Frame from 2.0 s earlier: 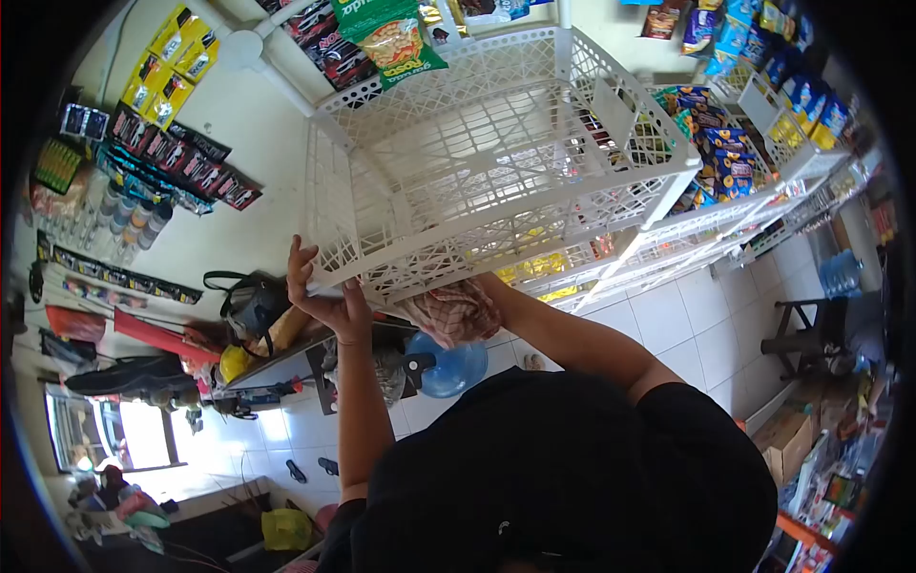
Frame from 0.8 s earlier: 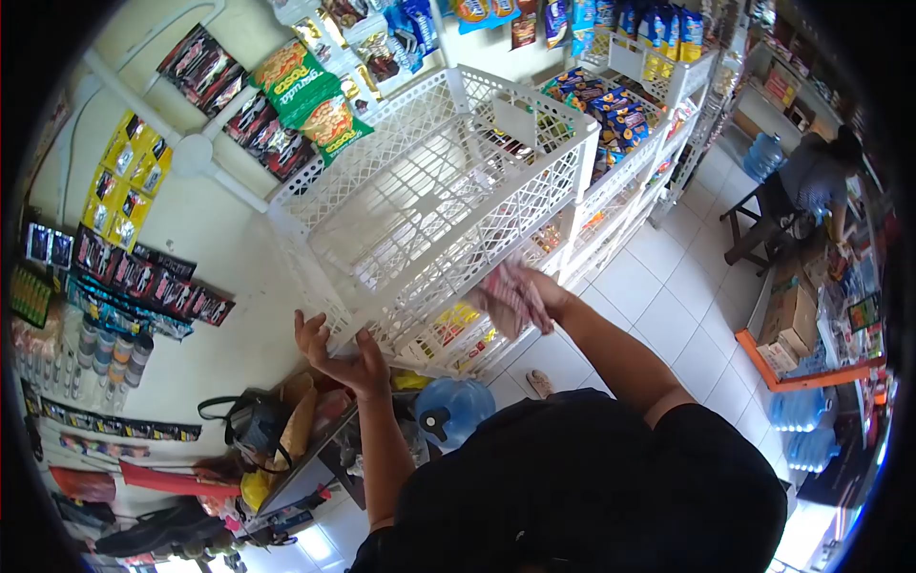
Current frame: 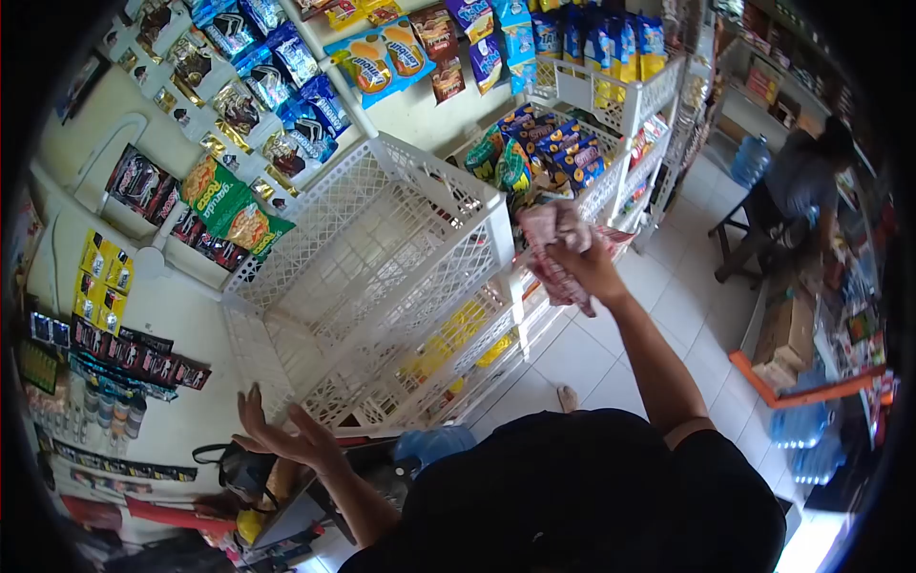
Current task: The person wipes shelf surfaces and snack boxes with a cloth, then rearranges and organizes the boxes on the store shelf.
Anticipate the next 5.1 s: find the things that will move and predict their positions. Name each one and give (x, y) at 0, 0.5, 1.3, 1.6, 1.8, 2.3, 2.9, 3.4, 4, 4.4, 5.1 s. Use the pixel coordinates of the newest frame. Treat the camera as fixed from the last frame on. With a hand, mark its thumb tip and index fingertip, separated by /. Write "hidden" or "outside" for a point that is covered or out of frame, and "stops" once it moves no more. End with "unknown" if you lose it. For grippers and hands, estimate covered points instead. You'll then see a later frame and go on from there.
red and white checked cloth: (558, 251) (466, 186) (369, 331) (365, 337) (374, 337) outside outside outside hidden hidden hidden
left hand: (290, 405)/(257, 392) (291, 396)/(295, 394) (530, 449)/(521, 452) (592, 459)/(590, 461) (627, 466)/(625, 468) (710, 441)/(707, 440) (754, 367)/(751, 368) (754, 370)/(751, 368) (771, 405)/(766, 403) (778, 393)/(774, 391) (817, 421)/(813, 418)
right hand: (552, 249)/(556, 228) (467, 188)/(450, 161) (392, 307)/(351, 308) (389, 307)/(353, 312) (389, 313)/(348, 315) outside outside outside unknown

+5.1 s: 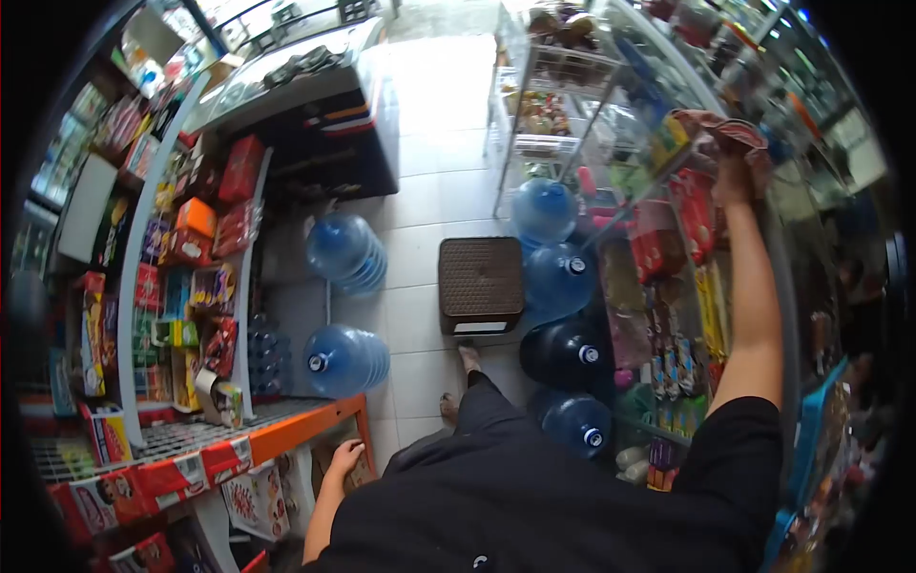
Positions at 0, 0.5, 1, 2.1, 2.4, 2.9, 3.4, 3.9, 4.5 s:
red and white checked cloth: (723, 140) (636, 156) (587, 99) (545, 49) (531, 15) outside (397, 23) (343, 41) (348, 34)
left hand: (362, 445)/(360, 441) (360, 407)/(359, 407) (345, 411)/(344, 408) (324, 181)/(329, 177) (384, 90)/(389, 87) (405, 85)/(407, 85) (379, 193)/(380, 197) (402, 246)/(400, 250) (340, 61)/(333, 54)
right hand: (720, 163)/(714, 141) (649, 161)/(656, 152) (590, 94)/(592, 84) (532, 52)/(536, 42) (527, 19)/(534, 8) (501, 4)/(503, 7) (396, 15)/(388, 12) (333, 51)/(334, 48) (340, 38)/(339, 34)

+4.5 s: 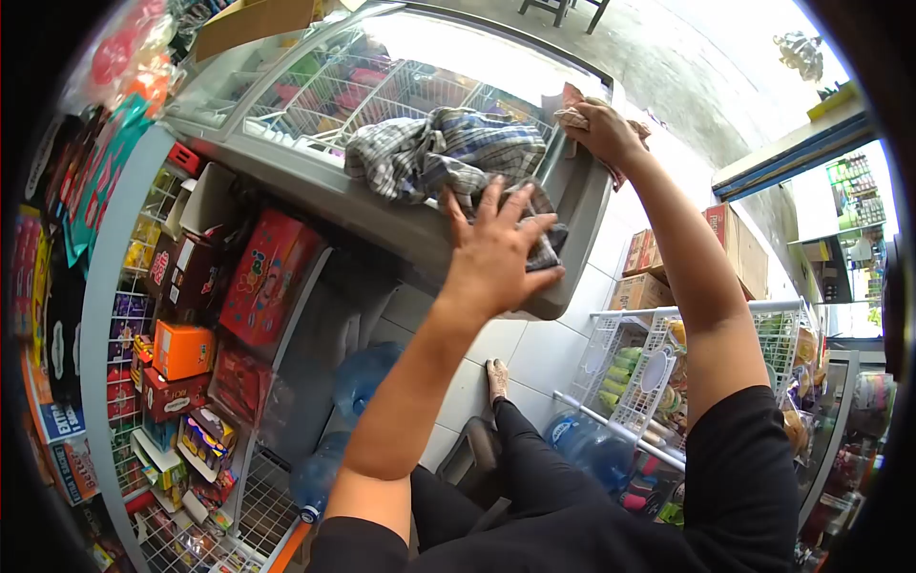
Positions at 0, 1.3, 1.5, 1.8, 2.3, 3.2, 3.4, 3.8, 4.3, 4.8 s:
red and white checked cloth: (590, 126) hidden hidden hidden hidden (634, 146) (619, 207) (624, 152) (762, 175) (387, 402)
dark brown plastic stool: (472, 458) (485, 465) (484, 466) (472, 460) (450, 436) hidden hidden hidden hidden hidden
left hand: (555, 264)/(551, 219) (505, 478)/(480, 452) (498, 477)/(473, 451) (477, 459)/(458, 432) (467, 435)/(449, 415) (455, 417)/(443, 404) (419, 428)/(414, 417) (351, 463)/(346, 457) (350, 437)/(348, 436) (348, 436)/(342, 432)
right hand: (570, 124)/(571, 107) (628, 119)/(623, 99) (620, 127)/(615, 107) (610, 132)/(607, 114) (589, 133)/(586, 117) (663, 131)/(664, 112) (650, 181)/(615, 165) (648, 119)/(642, 124) (804, 165)/(792, 119) (410, 386)/(401, 366)

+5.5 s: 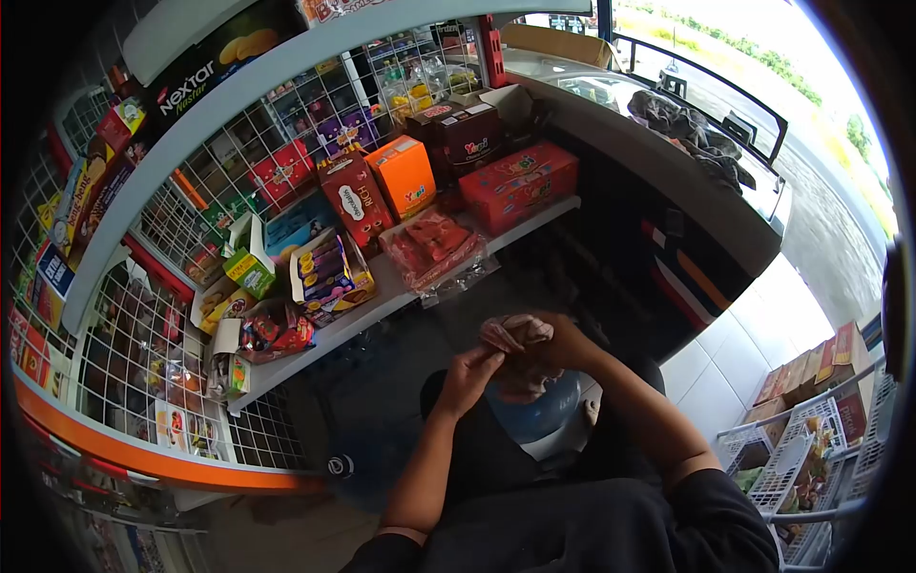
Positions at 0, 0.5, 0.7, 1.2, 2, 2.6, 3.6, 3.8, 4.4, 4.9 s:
red and white checked cloth: (518, 348) (530, 149) (509, 157) (444, 179) (591, 261) (567, 265) (413, 247) (384, 271) (453, 244) (503, 271)
clear bag of red snack packets: (434, 252) (434, 252) (434, 252) (434, 252) (434, 252) (440, 293) (396, 404) (373, 408) (290, 409) (231, 337)
left hand: (495, 356)/(501, 355) (462, 394)/(459, 387) (448, 399)/(443, 393) (455, 395)/(452, 390) (415, 269)/(414, 267) (433, 338)/(419, 312) (369, 449)/(369, 421) (349, 458)/(348, 432) (280, 468)/(284, 442) (211, 363)/(218, 353)
right hand: (525, 350)/(509, 320) (524, 153)/(529, 135) (502, 167)/(512, 142) (461, 196)/(447, 178) (588, 265)/(585, 240) (566, 269)/(566, 244) (394, 254)/(408, 236) (373, 289)/(385, 272) (451, 258)/(446, 243) (515, 269)/(505, 251)

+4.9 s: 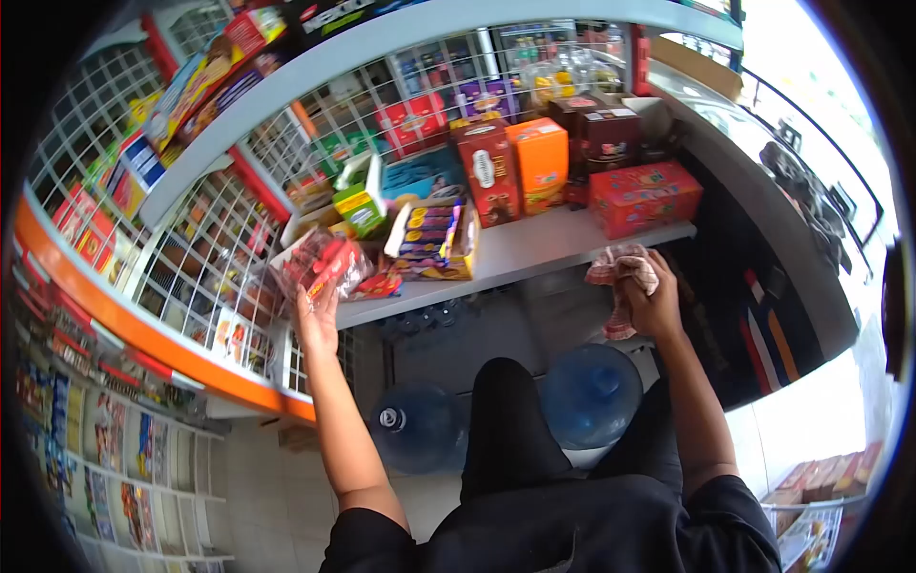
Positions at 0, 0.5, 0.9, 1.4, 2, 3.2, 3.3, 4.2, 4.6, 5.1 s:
red and white checked cloth: (621, 279) (629, 332) (634, 352) (638, 356) (642, 355) (572, 308) (547, 323) (561, 335) (601, 326) (631, 307)
clear bag of red snack packets: (321, 266) (323, 273) (341, 260) (330, 271) stops
orange Yupi box: (540, 165) (540, 165) (540, 165) (548, 165) (571, 148) (506, 368) (504, 374) (485, 354) (544, 372) (536, 356)
left hand: (297, 287)/(305, 279) (292, 299)/(301, 288) (344, 269)/(299, 257) (549, 168)/(537, 116) (561, 137)/(550, 79) (514, 380)/(473, 330) (511, 383)/(469, 337) (435, 398)/(436, 355) (513, 431)/(506, 349) (483, 376)/(515, 357)
right hand: (632, 281)/(627, 261) (641, 318)/(634, 311) (657, 338)/(643, 326) (662, 342)/(648, 328) (666, 342)/(652, 331) (576, 301)/(566, 290) (552, 324)/(544, 298) (565, 338)/(530, 337) (607, 320)/(590, 315) (621, 314)/(630, 299)

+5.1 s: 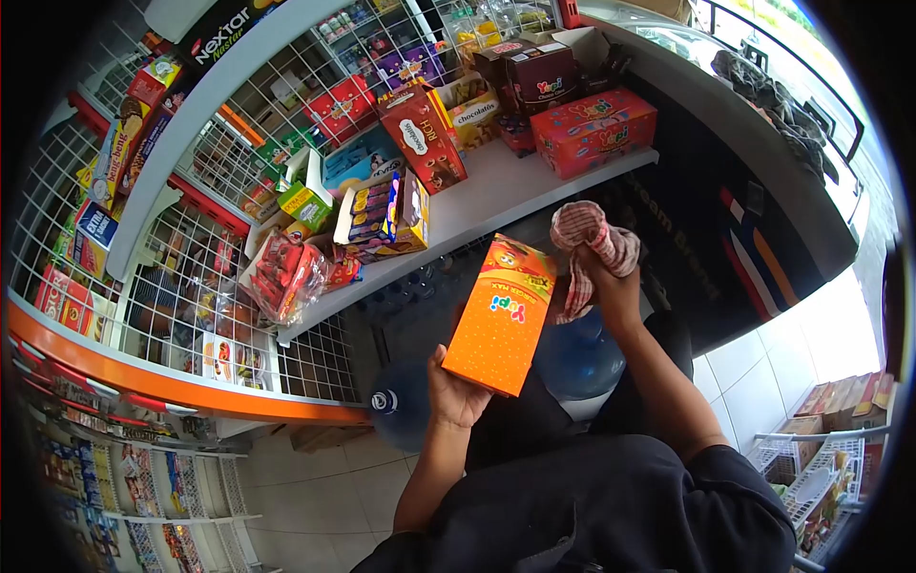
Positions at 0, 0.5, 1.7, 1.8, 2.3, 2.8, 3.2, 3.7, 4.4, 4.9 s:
red and white checked cloth: (591, 246) (498, 320) (565, 292) (571, 274) (518, 315) (597, 279) (609, 286) (615, 291) (615, 284) (633, 298)
orange Yupi box: (501, 315) (498, 293) (506, 298) (509, 294) (378, 243) (336, 186) (341, 203) (348, 196) (358, 169) (358, 169)
left hand: (442, 346)/(477, 320) (450, 345)/(467, 318) (472, 361)/(457, 294) (490, 357)/(467, 296) (389, 299)/(355, 276) (307, 208)/(320, 204) (290, 230)/(305, 225) (303, 217)/(301, 219) (361, 188)/(301, 168) (420, 132)/(384, 83)
right hand: (580, 256)/(589, 238) (515, 372)/(509, 292) (530, 311)/(521, 309) (536, 302)/(536, 285) (523, 331)/(514, 329) (599, 276)/(596, 287) (610, 276)/(600, 277) (619, 285)/(611, 274) (618, 279)/(609, 270) (637, 295)/(632, 307)

